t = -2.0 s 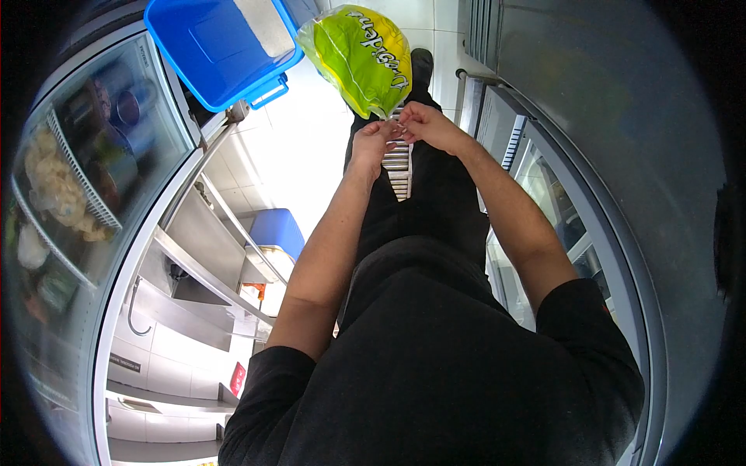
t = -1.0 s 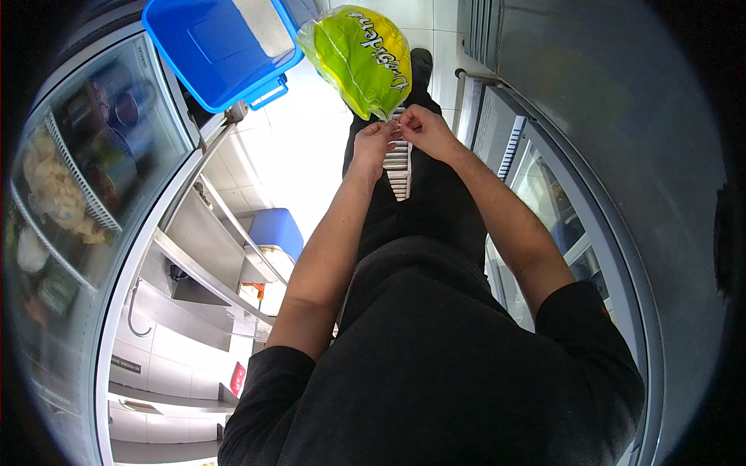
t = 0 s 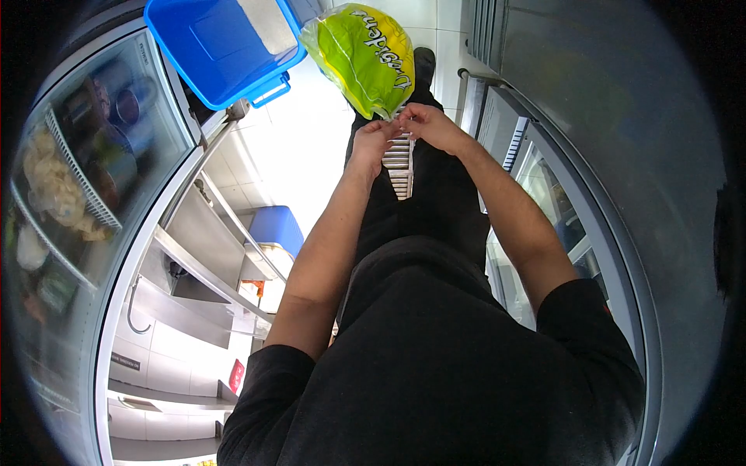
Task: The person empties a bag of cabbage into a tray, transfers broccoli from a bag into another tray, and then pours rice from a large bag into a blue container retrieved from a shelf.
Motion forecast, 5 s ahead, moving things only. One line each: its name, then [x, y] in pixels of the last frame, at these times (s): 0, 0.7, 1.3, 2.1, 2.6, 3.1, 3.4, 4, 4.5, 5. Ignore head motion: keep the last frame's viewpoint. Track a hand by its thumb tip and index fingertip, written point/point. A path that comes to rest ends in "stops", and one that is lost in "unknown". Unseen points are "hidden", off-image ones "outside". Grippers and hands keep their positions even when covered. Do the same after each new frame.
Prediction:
white stitching string: hidden [403, 123] [403, 123] [400, 125] [400, 124] [400, 124] [401, 123] [415, 133] [398, 140] [394, 128]
left hand: [397, 122]/[396, 126] [398, 123]/[397, 128] [404, 132]/[402, 127] [399, 134]/[400, 133] [398, 136]/[400, 134] [394, 136]/[395, 136] [392, 141]/[393, 143] [384, 154]/[384, 154] [405, 160]/[405, 160] [397, 132]/[401, 144]
right hand: [402, 124]/[401, 124] [408, 118]/[406, 122] [408, 119]/[401, 120] [405, 119]/[402, 124] [409, 118]/[403, 121] [411, 115]/[406, 119] [419, 111]/[412, 115] [429, 119]/[432, 125] [403, 145]/[407, 148] [398, 145]/[402, 151]

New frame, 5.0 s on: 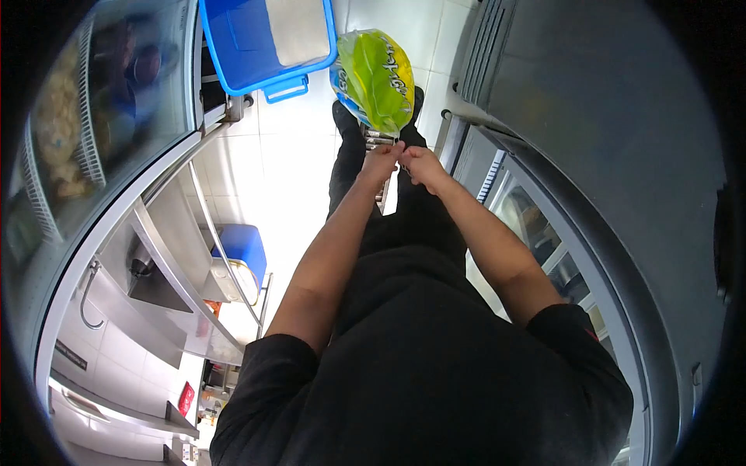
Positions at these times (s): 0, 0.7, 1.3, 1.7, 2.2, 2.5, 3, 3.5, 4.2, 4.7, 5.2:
white stitching string: [397, 142] [397, 143] [406, 125] [338, 138] [494, 34] outside outside hidden hidden hidden outside
left hand: [400, 146]/[400, 158] [398, 149]/[400, 156] [353, 175]/[350, 178] [248, 200]/[247, 201] [205, 238]/[208, 242] [202, 273]/[206, 279] [237, 362]/[243, 361] [234, 349]/[237, 349] [168, 402]/[174, 401] unknown
right hand: [400, 157]/[402, 163] [401, 139]/[402, 143] [419, 112]/[417, 112] [420, 75]/[420, 72] outside unknown

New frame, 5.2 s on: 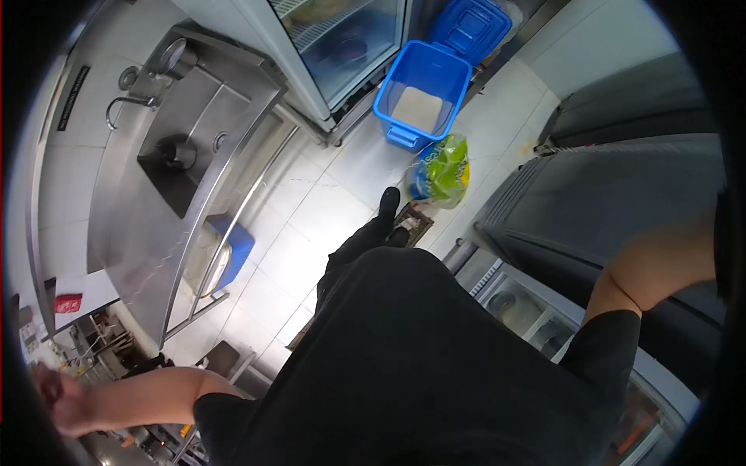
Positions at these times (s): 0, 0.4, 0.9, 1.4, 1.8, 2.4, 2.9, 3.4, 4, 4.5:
white stitching string: [618, 148] [316, 173] [114, 201] [159, 198] [193, 191] hidden hidden hidden hidden hidden

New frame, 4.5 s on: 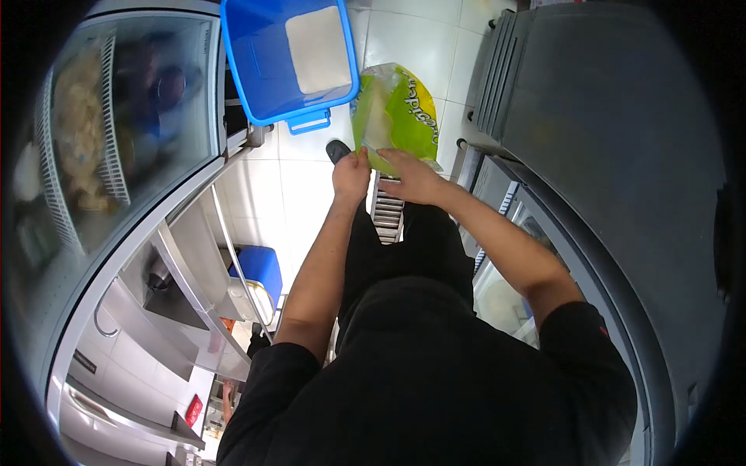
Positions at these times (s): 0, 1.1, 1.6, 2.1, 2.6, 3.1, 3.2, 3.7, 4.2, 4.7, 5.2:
green and blue rice bag: [394, 116] [397, 107] [425, 112] [488, 111] [506, 120] [503, 124] [496, 127] [455, 146] [447, 172] [378, 142] [360, 142]
left hand: [362, 150]/[364, 165] [396, 137]/[395, 150] [381, 159]/[386, 165] [373, 134]/[383, 137] [366, 129]/[376, 130] [360, 129]/[370, 129] [358, 129]/[369, 130] [354, 150]/[367, 153] [328, 195]/[344, 193] [304, 274]/[315, 258] [344, 272]/[350, 259]
right hand: [391, 188]/[389, 157] [394, 140]/[388, 140] [412, 117]/[404, 114] [447, 106]/[437, 104] [443, 104]/[434, 104] [430, 118]/[427, 114] [431, 120]/[427, 114] [431, 123]/[423, 121] [471, 180]/[445, 169] [320, 224]/[288, 212] [245, 111]/[242, 141]

